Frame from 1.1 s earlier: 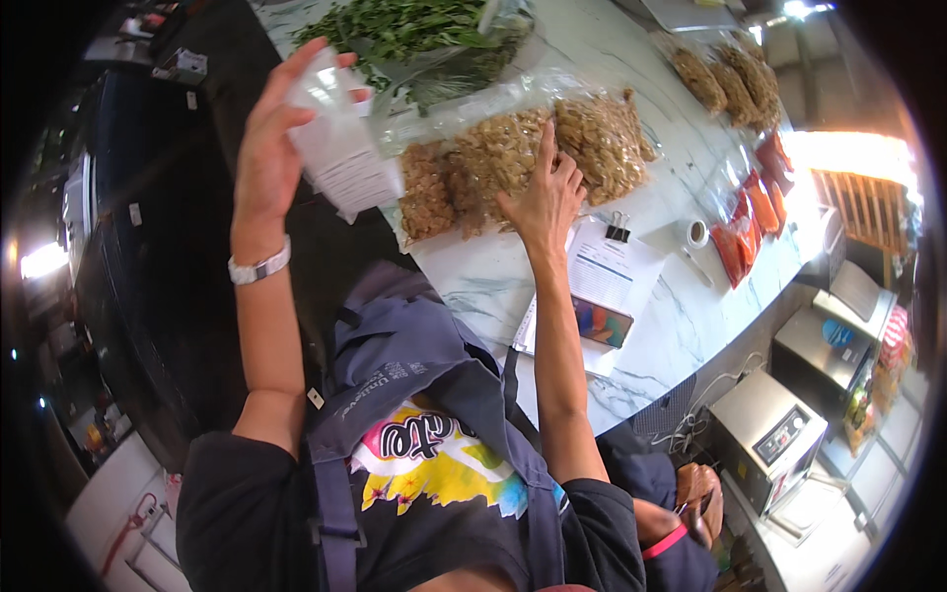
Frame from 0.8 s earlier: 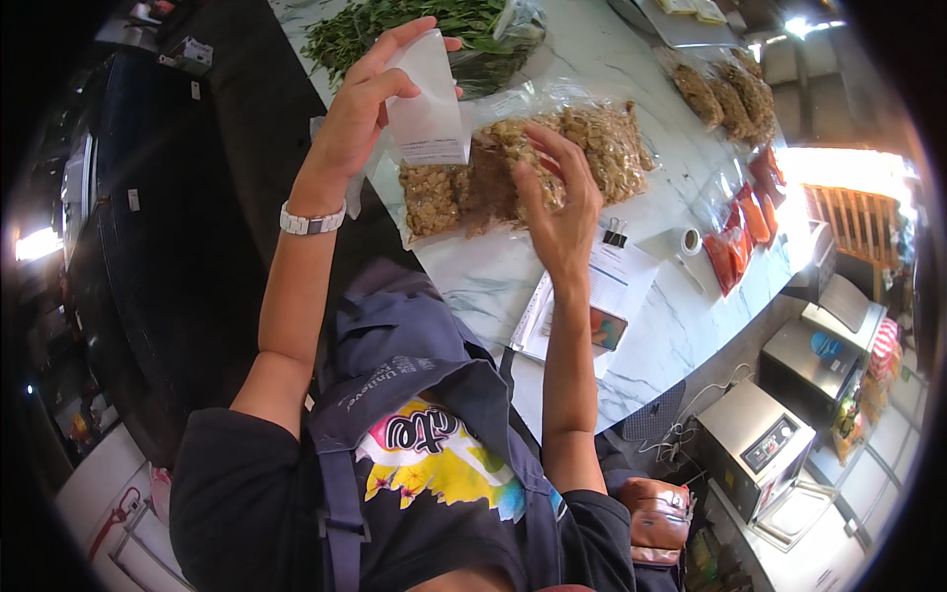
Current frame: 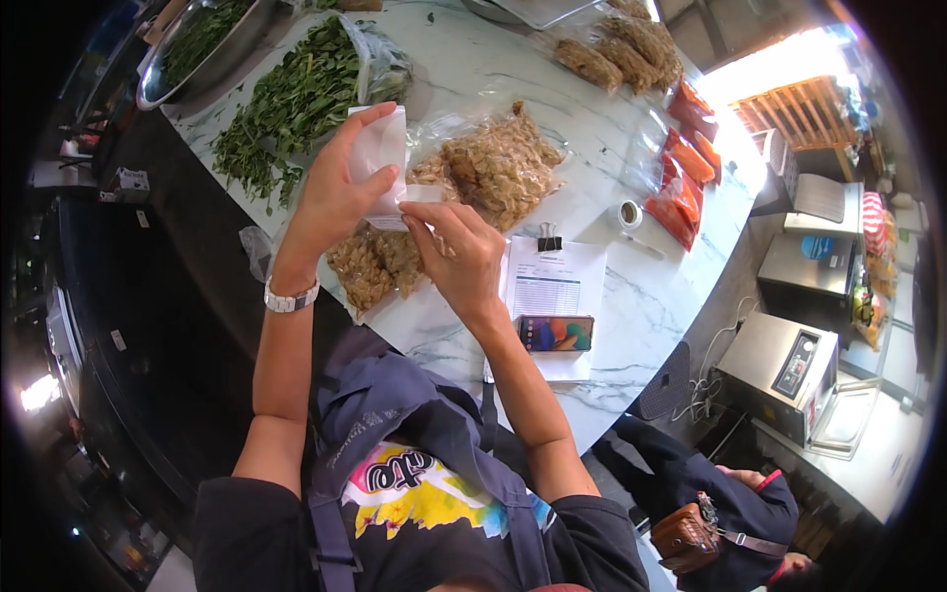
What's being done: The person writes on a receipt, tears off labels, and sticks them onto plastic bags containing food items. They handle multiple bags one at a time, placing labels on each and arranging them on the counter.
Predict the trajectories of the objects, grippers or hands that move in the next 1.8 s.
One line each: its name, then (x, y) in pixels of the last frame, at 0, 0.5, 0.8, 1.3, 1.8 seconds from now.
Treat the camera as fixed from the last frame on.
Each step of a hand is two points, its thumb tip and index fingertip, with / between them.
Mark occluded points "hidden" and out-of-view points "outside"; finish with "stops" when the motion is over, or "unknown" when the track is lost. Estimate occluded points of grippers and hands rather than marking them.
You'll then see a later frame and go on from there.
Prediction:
white label sheet: (380, 163) (404, 143) (321, 141) (307, 206) (428, 67)
small white label: (416, 197) (441, 165) (576, 136) (573, 60) (574, 95)
small clear bag of brown food: (587, 62) (587, 62) (587, 62) (579, 62) (573, 89)
left hand: (390, 169)/(396, 108) (410, 137)/(410, 87) (309, 131)/(296, 93) (283, 211)/(284, 173) (426, 77)/(444, 54)
right hand: (412, 218)/(408, 207) (439, 203)/(442, 194) (556, 132)/(562, 124) (581, 58)/(580, 57) (585, 91)/(584, 97)

